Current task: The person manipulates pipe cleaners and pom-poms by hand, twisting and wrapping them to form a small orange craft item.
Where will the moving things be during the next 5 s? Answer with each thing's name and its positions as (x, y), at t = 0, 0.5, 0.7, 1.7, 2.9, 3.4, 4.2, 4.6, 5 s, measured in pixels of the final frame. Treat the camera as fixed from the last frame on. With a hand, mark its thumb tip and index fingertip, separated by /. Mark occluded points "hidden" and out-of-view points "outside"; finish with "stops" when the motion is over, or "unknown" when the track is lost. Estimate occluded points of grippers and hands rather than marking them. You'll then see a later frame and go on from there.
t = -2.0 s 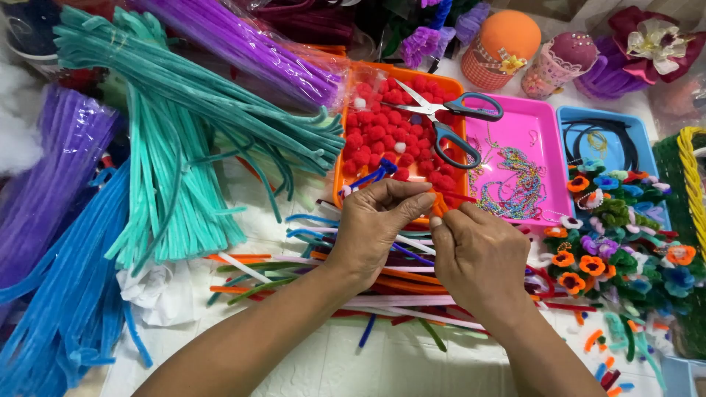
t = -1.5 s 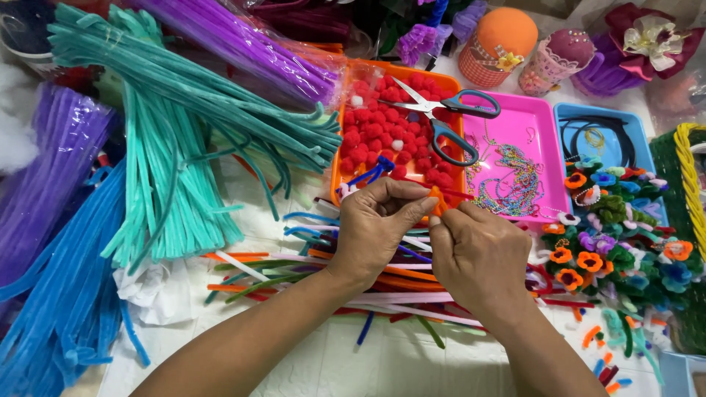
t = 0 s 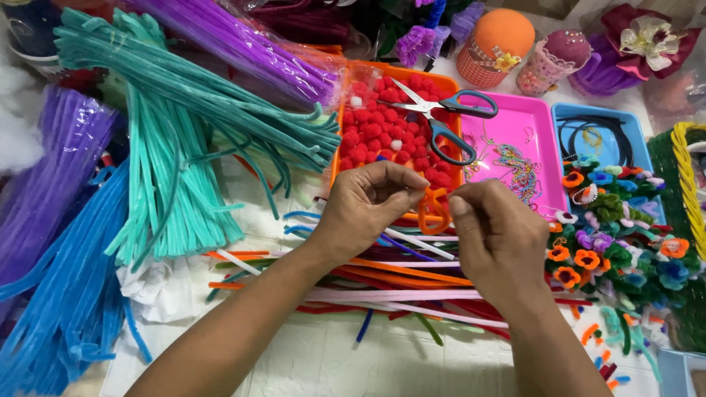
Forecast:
orange pipe cleaner: (434, 207) (424, 241) (435, 232) (424, 186) (433, 199) (429, 200) (426, 202) (430, 266) (393, 219)
left hand: (421, 195)/(423, 181) (435, 224)/(435, 207) (440, 234)/(438, 217) (409, 178)/(410, 165) (422, 201)/(421, 191) (424, 196)/(419, 183) (437, 212)/(433, 197) (438, 269)/(439, 248) (397, 223)/(401, 214)
right hand: (459, 199)/(448, 203) (442, 205)/(438, 208) (468, 185)/(459, 190) (527, 171)/(514, 163) (425, 208)/(430, 186) (438, 203)/(432, 200) (437, 207)/(428, 210) (429, 257)/(425, 267) (427, 207)/(409, 206)

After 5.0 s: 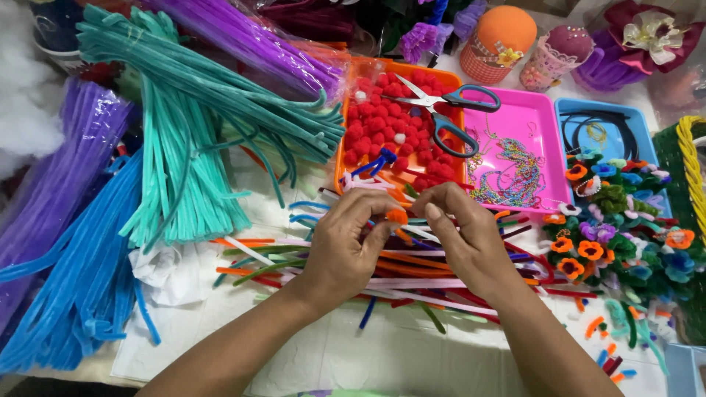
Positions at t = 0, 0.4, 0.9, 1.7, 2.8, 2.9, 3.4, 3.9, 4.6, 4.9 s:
orange pipe cleaner: (397, 216) (406, 223) (409, 221) (414, 232) (407, 247) (408, 251) (399, 232) (413, 261) (407, 241) (408, 250)
left hand: (401, 219)/(405, 211) (400, 223)/(409, 216) (406, 225)/(410, 209) (406, 238)/(411, 224) (400, 243)/(409, 241) (395, 249)/(403, 247) (405, 240)/(403, 236) (420, 269)/(419, 257) (402, 245)/(409, 241) (403, 254)/(405, 255)
right hand: (431, 205)/(413, 204) (418, 222)/(411, 224) (427, 220)/(420, 225) (427, 227)/(412, 243) (424, 237)/(420, 250) (424, 239)/(420, 254) (412, 238)/(395, 255) (416, 269)/(407, 276) (419, 242)/(414, 240) (417, 249)/(420, 253)

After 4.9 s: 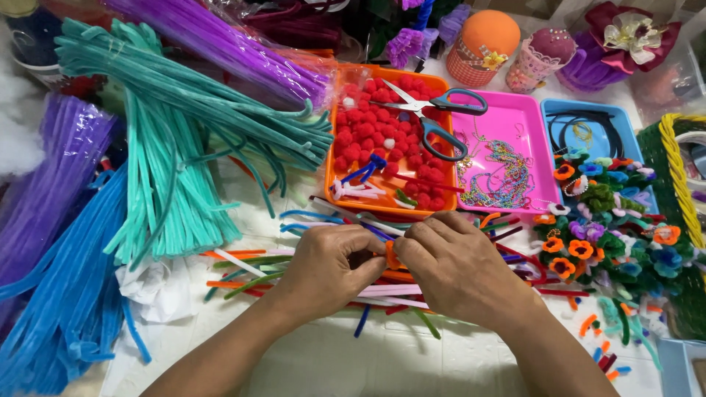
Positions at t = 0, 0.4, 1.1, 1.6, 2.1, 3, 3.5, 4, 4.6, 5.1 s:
orange pipe cleaner: (393, 254) (391, 239) (389, 250) (389, 238) (395, 240) (396, 235) (397, 240) (403, 246) (406, 235) (394, 251)
left hand: (388, 258)/(390, 259) (393, 252)/(400, 239) (388, 234)/(394, 236) (385, 231)/(388, 232) (399, 257)/(397, 243) (388, 240)/(394, 226) (389, 241)/(392, 235) (398, 256)/(392, 249) (398, 253)/(399, 247) (392, 239)/(393, 245)
right hand: (402, 252)/(405, 256) (407, 245)/(402, 249) (400, 245)/(402, 250) (405, 236)/(403, 241) (410, 242)/(404, 254) (401, 247)/(406, 250) (408, 248)/(409, 254) (411, 247)/(419, 260) (417, 247)/(418, 259) (411, 251)/(406, 260)

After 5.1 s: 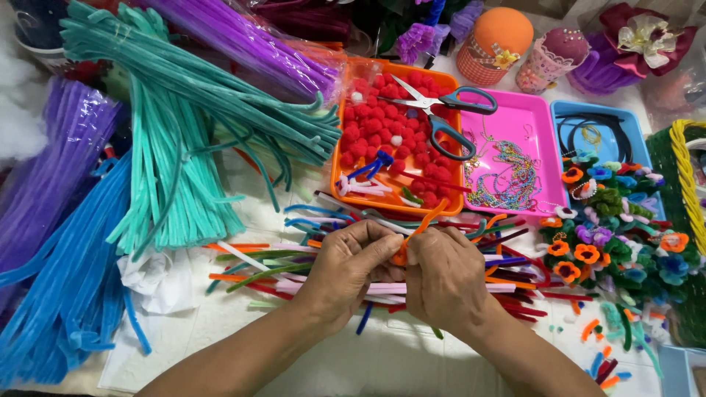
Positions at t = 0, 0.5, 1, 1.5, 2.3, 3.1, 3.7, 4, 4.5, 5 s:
orange pipe cleaner: (402, 251) (408, 234) (403, 227) (408, 237) (412, 258) (409, 258) (407, 246) stops
left hand: (399, 239)/(400, 245) (399, 243)/(403, 228) (391, 239)/(395, 216) (400, 246)/(408, 233) (401, 255)/(410, 247) (398, 254)/(405, 250) (389, 254)/(403, 247) (392, 265)/(395, 264) (400, 243)/(398, 246) (406, 251)/(408, 244)
right hand: (419, 252)/(414, 261) (423, 235)/(422, 240) (406, 241)/(414, 251) (414, 252)/(439, 260) (429, 254)/(425, 261) (427, 255)/(426, 267) (425, 255)/(426, 264) (422, 263)/(420, 272) (427, 247)/(419, 261) (423, 250)/(420, 264)

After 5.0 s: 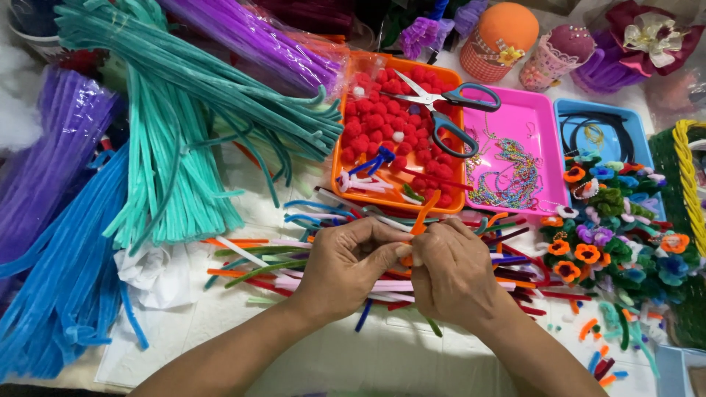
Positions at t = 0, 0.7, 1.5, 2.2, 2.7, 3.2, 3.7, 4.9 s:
orange pipe cleaner: (409, 249) (396, 245) (424, 218) (426, 211) (431, 193) (444, 207) (441, 220) (449, 218)
left hand: (410, 249)/(412, 242) (394, 230)/(394, 225) (419, 223)/(422, 210) (428, 200)/(432, 204) (426, 188)/(431, 193) (438, 209)/(443, 183) (439, 224)/(440, 205) (444, 213)/(447, 216)
right hand: (427, 249)/(424, 262) (408, 246)/(401, 261) (431, 224)/(433, 226) (435, 214)/(433, 223) (438, 205)/(429, 214) (460, 203)/(450, 209) (447, 222)/(447, 228) (460, 220)/(455, 232)

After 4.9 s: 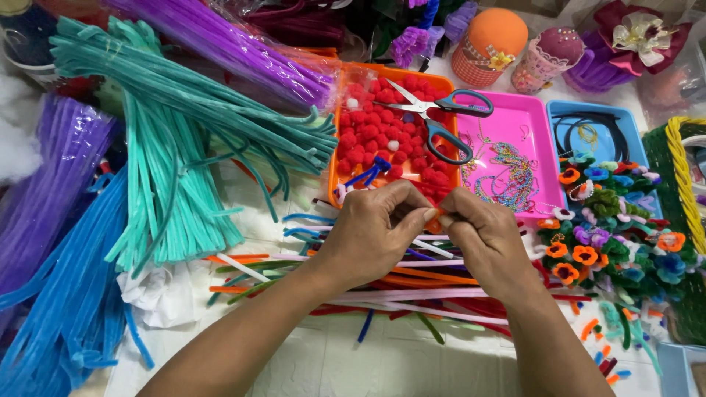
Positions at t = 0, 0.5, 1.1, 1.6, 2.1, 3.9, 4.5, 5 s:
orange pipe cleaner: (436, 215) (432, 205) (423, 206) (417, 209) (420, 194) (429, 194) (426, 195) (424, 196)
left hand: (430, 210)/(433, 213) (425, 198)/(425, 201) (417, 191)/(419, 199) (417, 193)/(420, 196) (425, 193)/(427, 188) (419, 190)/(429, 180) (423, 199)/(432, 184) (422, 195)/(425, 187)
right hand: (447, 217)/(443, 229) (437, 210)/(435, 215) (429, 213)/(425, 220) (423, 214)/(424, 219) (435, 208)/(433, 205) outside (440, 205)/(442, 208) (438, 203)/(433, 205)

